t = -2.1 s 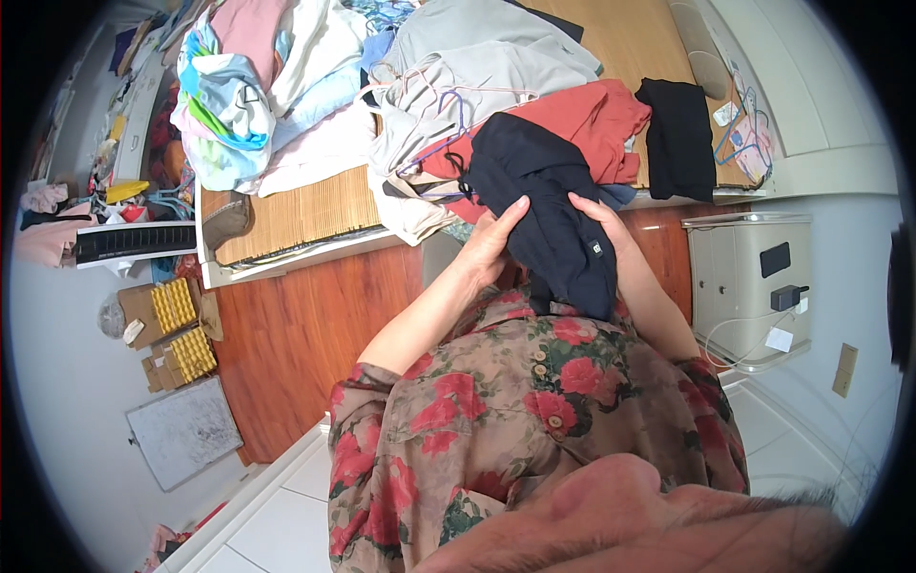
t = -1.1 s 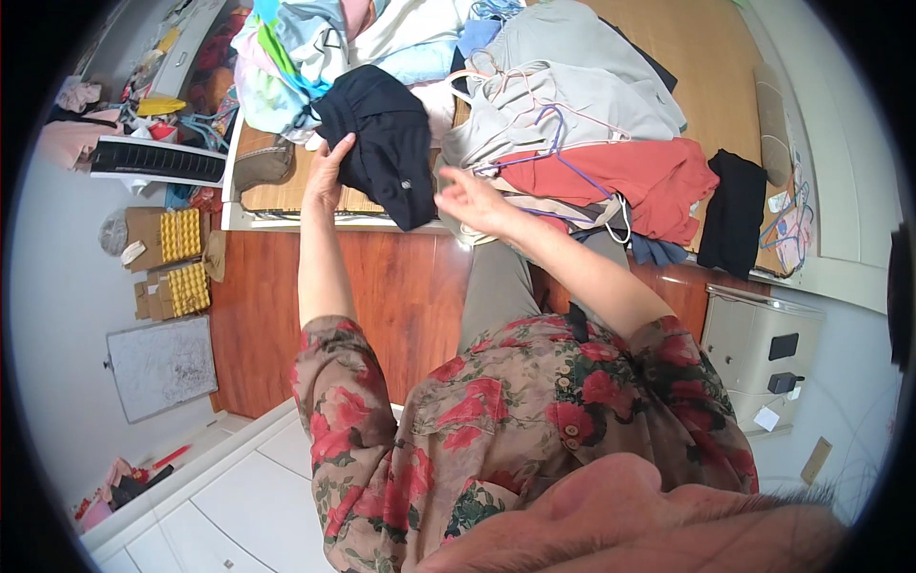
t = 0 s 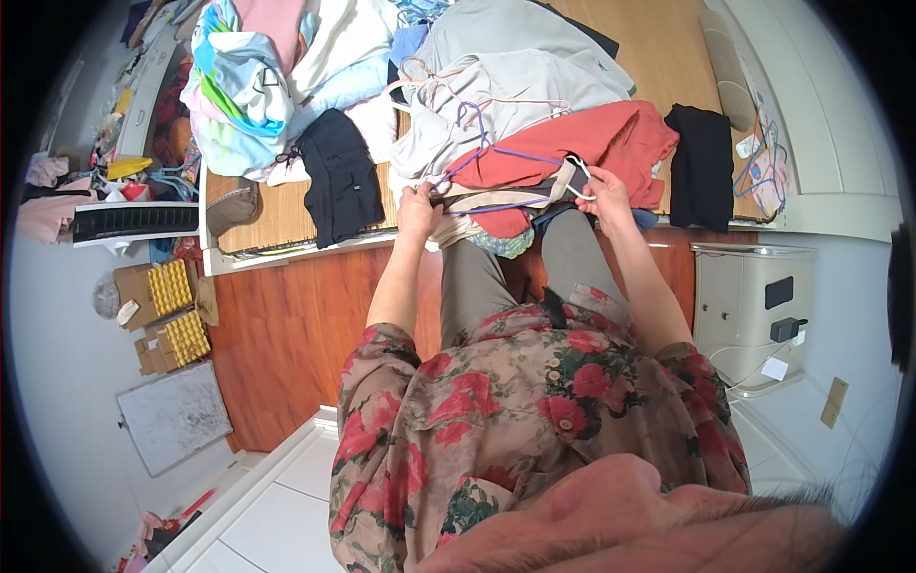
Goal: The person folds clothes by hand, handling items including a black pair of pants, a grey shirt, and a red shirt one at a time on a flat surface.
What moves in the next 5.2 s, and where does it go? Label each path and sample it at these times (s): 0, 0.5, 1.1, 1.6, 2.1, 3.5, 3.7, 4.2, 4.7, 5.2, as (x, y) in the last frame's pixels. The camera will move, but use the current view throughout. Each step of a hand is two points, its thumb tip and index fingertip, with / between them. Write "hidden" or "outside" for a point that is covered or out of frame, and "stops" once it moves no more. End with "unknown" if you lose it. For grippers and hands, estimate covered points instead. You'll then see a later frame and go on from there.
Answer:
dark grey underwear with beige waistband: (504, 198) (519, 198) (505, 127) (532, 228) (538, 267) (482, 259) (495, 267) (535, 261) (481, 247) (517, 244)
purple hanger: (494, 155) (515, 136) (480, 36) (569, 184) (559, 211) (578, 136) stops
left hand: (440, 206)/(430, 183) (448, 170)/(432, 174) (405, 126)/(404, 130) (474, 208)/(463, 208) (423, 205)/(416, 166) (415, 186)/(441, 177) (417, 189)/(445, 179) (537, 270)/(541, 236) (444, 192)/(481, 181) (425, 189)/(450, 182)
right hand: (589, 179)/(585, 169) (638, 123)/(626, 112) (607, 136)/(602, 123) (591, 172)/(603, 134) (597, 190)/(589, 203) (529, 202)/(523, 206) (547, 189)/(534, 199) (536, 178)/(524, 191) (521, 244)/(524, 228) (608, 172)/(592, 175)

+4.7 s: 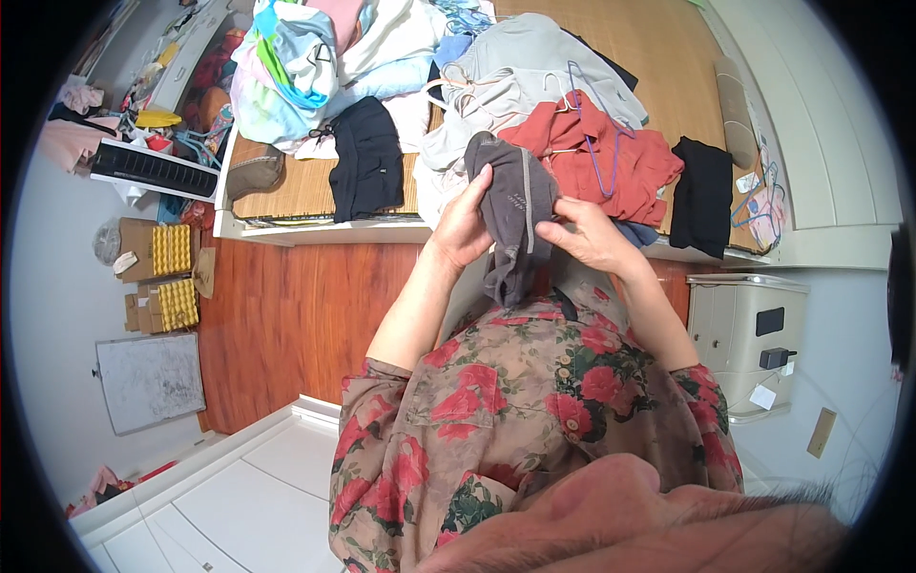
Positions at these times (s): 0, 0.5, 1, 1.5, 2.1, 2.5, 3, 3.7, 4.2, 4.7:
dark grey underwear with beige waistband: (514, 212) (544, 215) (540, 258) (590, 216) (533, 236) (583, 230) (535, 254) (509, 226) (509, 201) (516, 255)
left hand: (483, 167)/(516, 166) (466, 163)/(487, 164) (562, 237)/(568, 237) (479, 237)/(493, 221) (507, 205)/(539, 206) (488, 269)/(478, 258) (446, 182)/(466, 156) (432, 163)/(463, 150) (448, 202)/(460, 186) (508, 215)/(512, 206)
right hand: (544, 228)/(546, 218) (628, 172)/(614, 173) (553, 239)/(541, 214) (721, 184)/(701, 172) (574, 222)/(553, 191) (666, 236)/(654, 206) (620, 303)/(618, 282) (581, 206)/(539, 199) (570, 203)/(541, 172) (571, 251)/(561, 233)

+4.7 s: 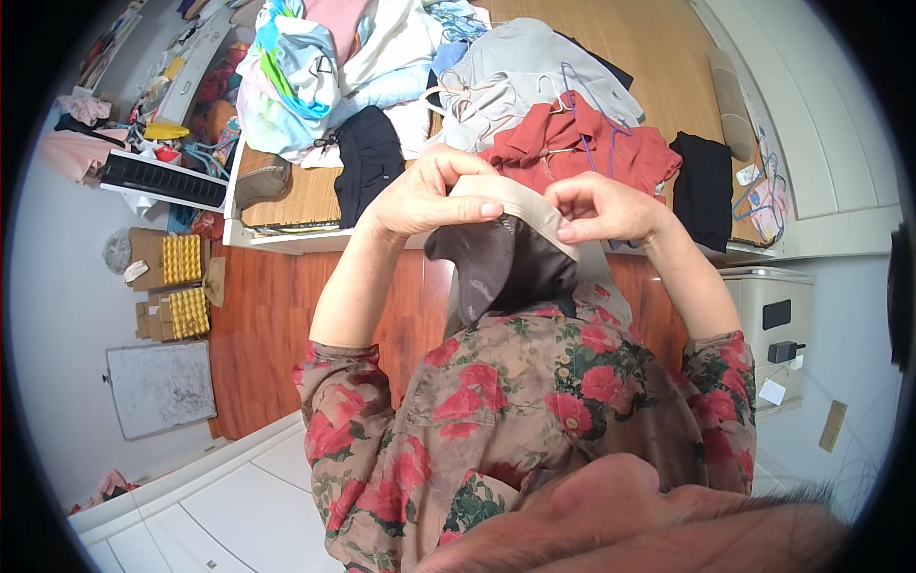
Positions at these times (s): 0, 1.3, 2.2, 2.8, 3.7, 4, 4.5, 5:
dark grey underwear with beige waistband: (504, 251) (526, 178) (549, 226) (540, 208) (551, 174) (559, 182) (549, 172) (532, 191)
left hand: (491, 211)/(497, 204) (396, 184)/(392, 183) (435, 222)/(442, 210) (437, 182)/(419, 187) (543, 185)/(529, 131) (522, 181)/(491, 114) (503, 159)/(504, 150) (445, 132)/(479, 128)
right hand: (559, 246)/(550, 229) (678, 162)/(681, 154) (664, 183)/(663, 157) (635, 191)/(653, 192) (546, 186)/(544, 146) (573, 159)/(556, 135) (575, 134)/(564, 115) (574, 163)/(565, 133)

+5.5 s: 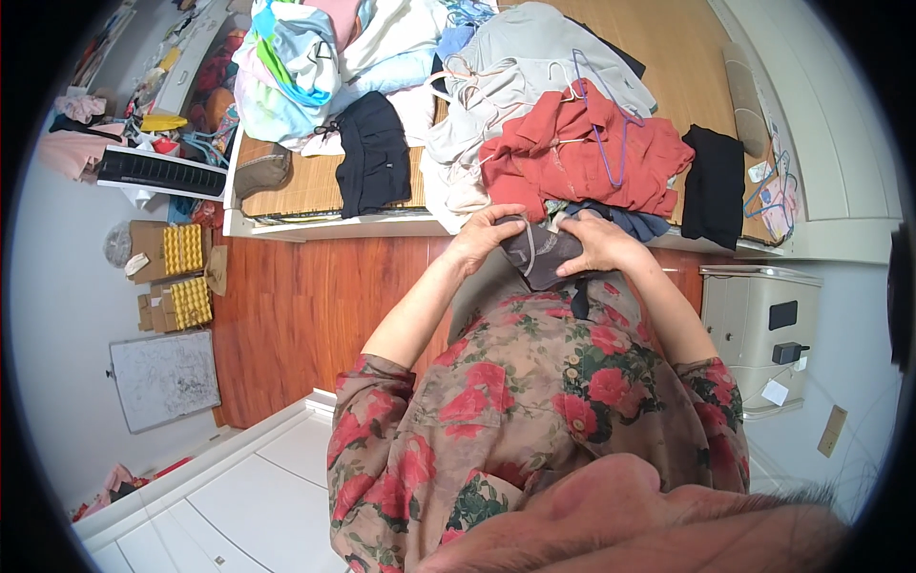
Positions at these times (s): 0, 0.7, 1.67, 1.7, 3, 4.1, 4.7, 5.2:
dark grey underwear with beige waistband: (541, 251) (464, 194) (387, 156) stops
purple hanger: (605, 120) (605, 120) (622, 128) (623, 129) (650, 90) (674, 136) (789, 220) (803, 211)
red shirt: (580, 158) (580, 158) (580, 158) (580, 158) (580, 158) (657, 158) (710, 169) (680, 155)
white hanger: (567, 129) (567, 129) (567, 129) (567, 129) (567, 129) (623, 122) (665, 141) (629, 129)
left hand: (524, 228)/(525, 211) (430, 182)/(425, 173) (509, 185)/(500, 152) (510, 185)/(501, 152) (450, 168)/(442, 173) (558, 141)/(551, 157) (588, 153)/(590, 163) (552, 152)/(559, 164)
right hand: (566, 262)/(563, 227) (485, 157)/(485, 148) (626, 182)/(638, 174) (626, 184)/(640, 176) (655, 175)/(648, 176) (666, 217)/(651, 214) (763, 231)/(750, 229) (632, 186)/(639, 192)

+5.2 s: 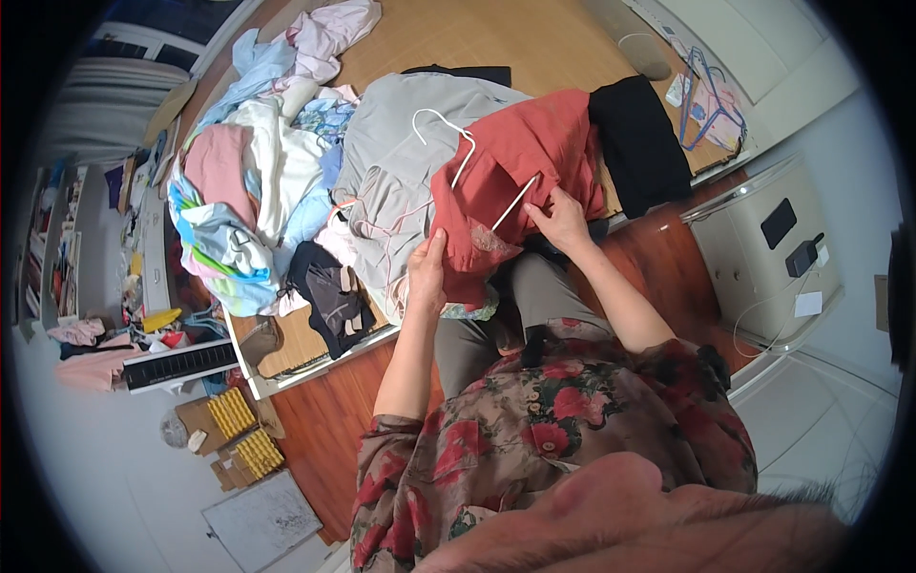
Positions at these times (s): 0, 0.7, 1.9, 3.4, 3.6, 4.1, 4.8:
red shirt: (512, 183) (426, 289) (421, 327) (420, 268) (411, 282) (402, 293) (442, 264)
white hanger: (478, 175) (399, 240) (533, 222) (681, 98) stops
left hand: (440, 230)/(454, 233) (335, 347)/(348, 340) (348, 284)/(359, 265) (298, 257)/(318, 227) (303, 255)/(318, 235) (315, 256)/(327, 236) (368, 237)/(381, 231)
right hand: (532, 203)/(545, 202) (548, 103)/(543, 99) (649, 207)/(640, 219) (532, 172)/(512, 160) (533, 134)/(507, 119) (501, 128)/(477, 123) (486, 158)/(479, 157)

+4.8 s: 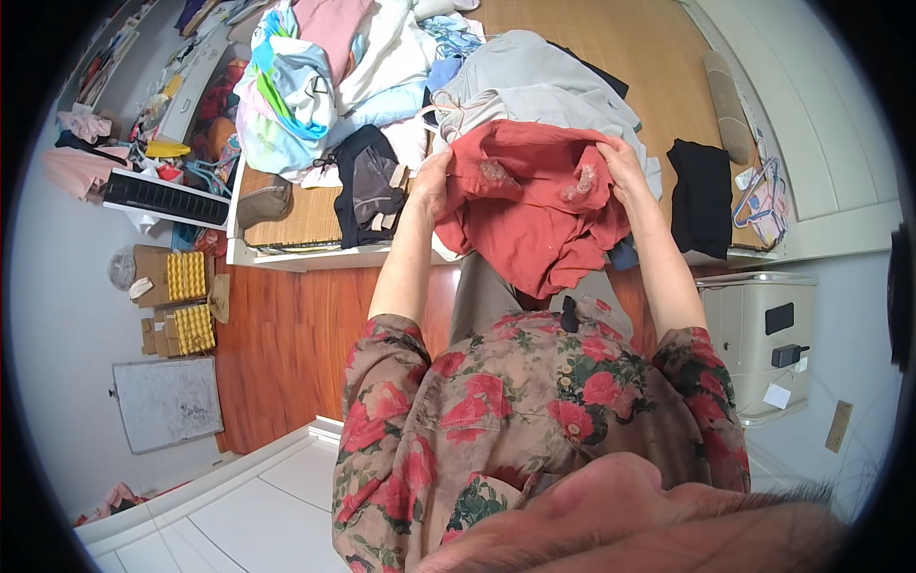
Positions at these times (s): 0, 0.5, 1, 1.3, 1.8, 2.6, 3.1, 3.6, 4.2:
red shirt: (530, 201) (530, 202) (534, 196) (537, 210) (540, 222) (522, 211) (524, 128) (604, 82) (591, 95)
left hand: (449, 148)/(463, 150) (441, 155)/(445, 151) (445, 147)/(448, 141) (455, 154)/(440, 138) (512, 162)/(534, 178) (450, 144)/(462, 129) outside unknown
right hand: (595, 142)/(588, 138) (599, 140)/(597, 133) (604, 131)/(604, 122) (582, 149)/(576, 125) (574, 174)/(563, 147) (581, 203)/(583, 192) (568, 237)/(562, 222) (678, 159)/(673, 144) (695, 170)/(689, 159)

